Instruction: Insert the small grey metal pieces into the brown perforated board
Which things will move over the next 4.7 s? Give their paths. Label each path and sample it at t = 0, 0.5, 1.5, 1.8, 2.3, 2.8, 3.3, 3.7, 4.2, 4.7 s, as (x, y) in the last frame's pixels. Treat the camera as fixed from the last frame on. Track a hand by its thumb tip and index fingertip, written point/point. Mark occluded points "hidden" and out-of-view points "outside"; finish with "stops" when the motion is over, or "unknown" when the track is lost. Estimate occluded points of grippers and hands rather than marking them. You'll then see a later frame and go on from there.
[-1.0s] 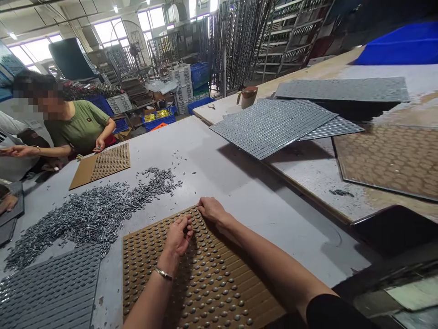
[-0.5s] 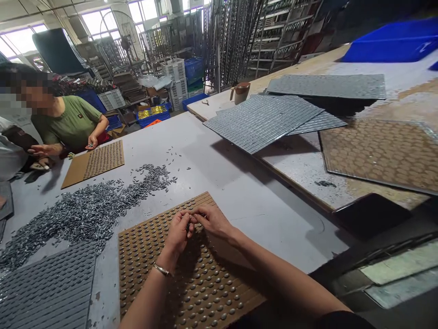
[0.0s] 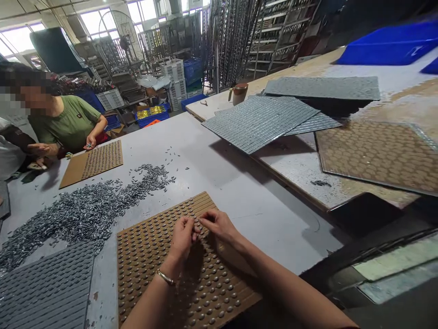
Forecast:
handful of small grey metal pieces: (192, 231) (181, 228) (183, 229) (187, 233) (186, 230) (184, 234) (187, 235) (187, 231) (186, 237) (187, 236)
left hand: (194, 216)/(193, 223) (185, 213)/(182, 217) (186, 214)/(184, 217) (195, 219)/(191, 218) (190, 216)/(187, 218) (188, 218)/(185, 220) (195, 221)/(191, 221) (191, 221)/(188, 219) (192, 222)/(189, 222) (193, 226)/(190, 222)
right hand: (202, 219)/(200, 222) (193, 204)/(196, 207) (198, 206)/(197, 209) (196, 214)/(196, 217) (202, 208)/(201, 211) (200, 210)/(197, 211) (195, 218)/(194, 219) (203, 212)/(201, 213) (200, 214)/(199, 215) (206, 216)/(206, 220)

